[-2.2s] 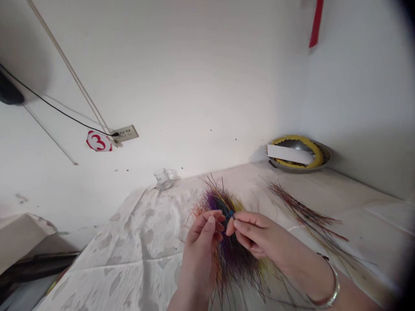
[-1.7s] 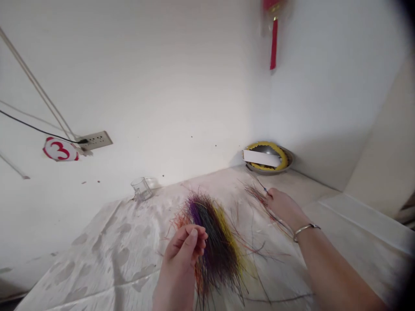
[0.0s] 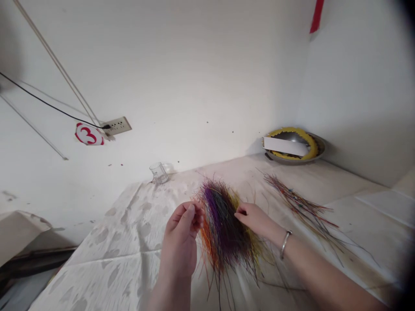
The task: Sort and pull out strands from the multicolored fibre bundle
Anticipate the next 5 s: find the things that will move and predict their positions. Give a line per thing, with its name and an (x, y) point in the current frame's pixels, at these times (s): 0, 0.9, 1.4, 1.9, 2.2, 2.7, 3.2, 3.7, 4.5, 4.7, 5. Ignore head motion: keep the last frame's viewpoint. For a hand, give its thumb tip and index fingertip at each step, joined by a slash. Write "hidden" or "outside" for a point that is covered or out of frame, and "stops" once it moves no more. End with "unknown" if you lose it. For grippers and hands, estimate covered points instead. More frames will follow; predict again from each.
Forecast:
thin dark green fibre strands: (235, 214) (224, 217) (198, 210) (220, 218) (223, 219) (230, 224) (234, 223) (224, 229) (228, 227) (228, 228) (213, 235)
left hand: (195, 206)/(198, 212) (223, 216)/(225, 222) (209, 209)/(210, 219) (232, 220)/(232, 231) (235, 224)/(236, 236) (242, 243)/(253, 248) (240, 240)/(239, 243) (222, 224)/(220, 232) (227, 227)/(226, 241) (229, 229)/(230, 238) (207, 217)/(206, 226)
right hand: (233, 214)/(235, 213) (226, 226)/(234, 235) (244, 195)/(228, 203) (247, 198)/(234, 205) (236, 201)/(226, 210) (230, 226)/(220, 230) (232, 219)/(230, 238) (224, 237)/(241, 254) (226, 240)/(239, 257) (226, 240)/(237, 259) (220, 251)/(223, 272)

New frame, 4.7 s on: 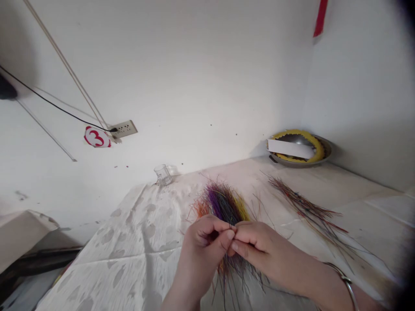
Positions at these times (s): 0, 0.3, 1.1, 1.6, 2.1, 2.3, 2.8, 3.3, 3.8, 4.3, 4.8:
thin dark green fibre strands: (233, 230) (218, 236) (201, 247) (200, 239) (210, 236) (211, 236) (211, 230) (216, 226) (214, 223) (184, 221) (143, 242)
left hand: (235, 230)/(235, 240) (212, 218)/(211, 227) (182, 205)/(178, 215) (183, 206)/(183, 212) (195, 207)/(197, 210) (196, 207)/(198, 210) (196, 205)/(197, 211) (207, 208)/(212, 209) (203, 207)/(208, 205) (167, 204)/(170, 201) (129, 213)/(130, 211)
right hand: (231, 242)/(242, 261) (225, 252)/(228, 274) (229, 297)/outside (228, 234)/(227, 248) (220, 249)/(228, 262) (220, 247)/(224, 269) (225, 250)/(228, 270) (224, 243)/(228, 263) (223, 244)/(223, 255) (222, 245)/(223, 264) (222, 258)/(216, 255)

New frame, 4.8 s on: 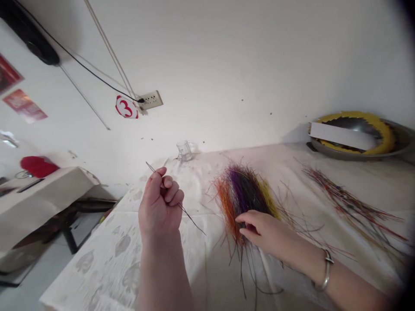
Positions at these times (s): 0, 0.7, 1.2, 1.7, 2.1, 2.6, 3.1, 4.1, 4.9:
thin dark green fibre strands: (176, 201) (182, 251) (200, 265) (182, 259) (180, 271) (184, 271) (181, 273) (186, 246) (263, 234)
left hand: (162, 174)/(164, 172) (195, 237)/(196, 243) (202, 274)/(202, 278) (193, 247)/(194, 246) (185, 241)/(188, 240) (179, 268)/(178, 262) (175, 279)/(172, 275) (184, 254)/(182, 252) (276, 268)/(256, 270)
right hand: (243, 230)/(236, 226) (243, 239)/(242, 244) (245, 242)/(249, 249) (246, 244)/(251, 249) (247, 247)/(251, 253) (249, 248)/(250, 255) (248, 250)/(248, 255) (248, 244)/(245, 245) (268, 205)/(259, 217)

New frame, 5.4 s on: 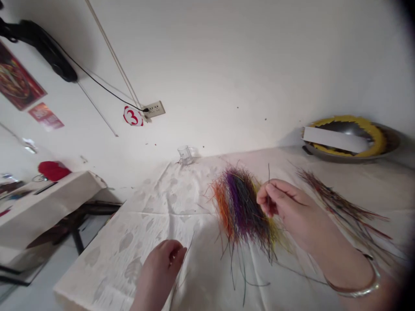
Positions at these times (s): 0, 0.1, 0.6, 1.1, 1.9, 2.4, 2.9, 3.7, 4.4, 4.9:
thin dark green fibre strands: (268, 197) (266, 198) (259, 204) (233, 246) (268, 202) (262, 205) (227, 222) (240, 244) (245, 254) (242, 253)
left hand: (182, 251)/(183, 258) (183, 270)/(180, 270) (184, 259)/(183, 269) (236, 246)/(230, 255) (158, 254)/(158, 263) (184, 266)/(186, 273) (206, 242)/(203, 251) (239, 243)/(234, 251) (245, 255)/(248, 259) (240, 252)/(245, 256)
right hand: (263, 187)/(261, 203) (262, 189)/(262, 205) (254, 193)/(253, 209) (224, 237)/(226, 248) (257, 191)/(257, 203) (251, 198)/(250, 210) (243, 200)/(229, 204) (236, 214)/(226, 222) (248, 220)/(239, 256) (244, 247)/(228, 252)

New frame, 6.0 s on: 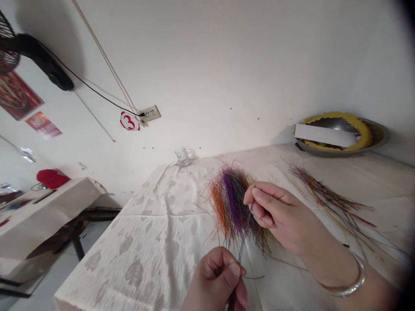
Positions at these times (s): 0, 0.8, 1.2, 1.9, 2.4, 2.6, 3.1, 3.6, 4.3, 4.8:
thin dark green fibre strands: (244, 238) (251, 236) (243, 233) (221, 234) (220, 236) (219, 235) (220, 239) (218, 240) (229, 240) (230, 239)
left hand: (238, 262)/(237, 276) (205, 238)/(213, 241) (244, 219)/(249, 230) (219, 215)/(223, 225) (219, 217)/(223, 227) (216, 215)/(220, 225) (216, 216)/(222, 220) (212, 217)/(219, 224) (228, 225)/(235, 246) (229, 226)/(238, 240)
right hand: (248, 190)/(247, 204) (247, 193)/(247, 210) (239, 203)/(236, 219) (237, 211)/(237, 210) (237, 202)/(239, 209) (231, 223)/(237, 234) (232, 245)/(239, 256) (247, 260)/(254, 270) (231, 221)/(232, 226) (230, 217)/(228, 218)

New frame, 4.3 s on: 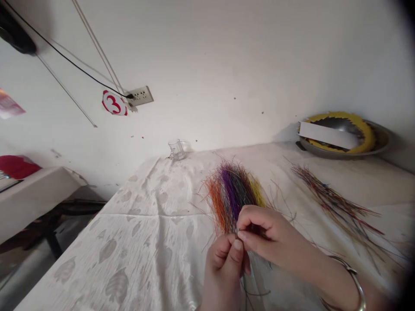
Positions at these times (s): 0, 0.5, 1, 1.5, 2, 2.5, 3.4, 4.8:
thin dark green fibre strands: (241, 259) (242, 258) (247, 250) (244, 255) (244, 257) (240, 259) (242, 257) (244, 257)
left hand: (239, 239)/(247, 264) (240, 240)/(250, 257) (245, 245)/(254, 257) (240, 240)/(247, 260) (239, 239)/(245, 256) (236, 237)/(243, 252) (240, 238)/(241, 252) (241, 237)/(241, 256)
right hand: (242, 233)/(246, 241) (242, 230)/(241, 232) (246, 212)/(253, 223) (238, 234)/(234, 245) (238, 230)/(237, 242) (243, 222)/(237, 222) (242, 225)/(244, 234) (247, 229)/(236, 227)

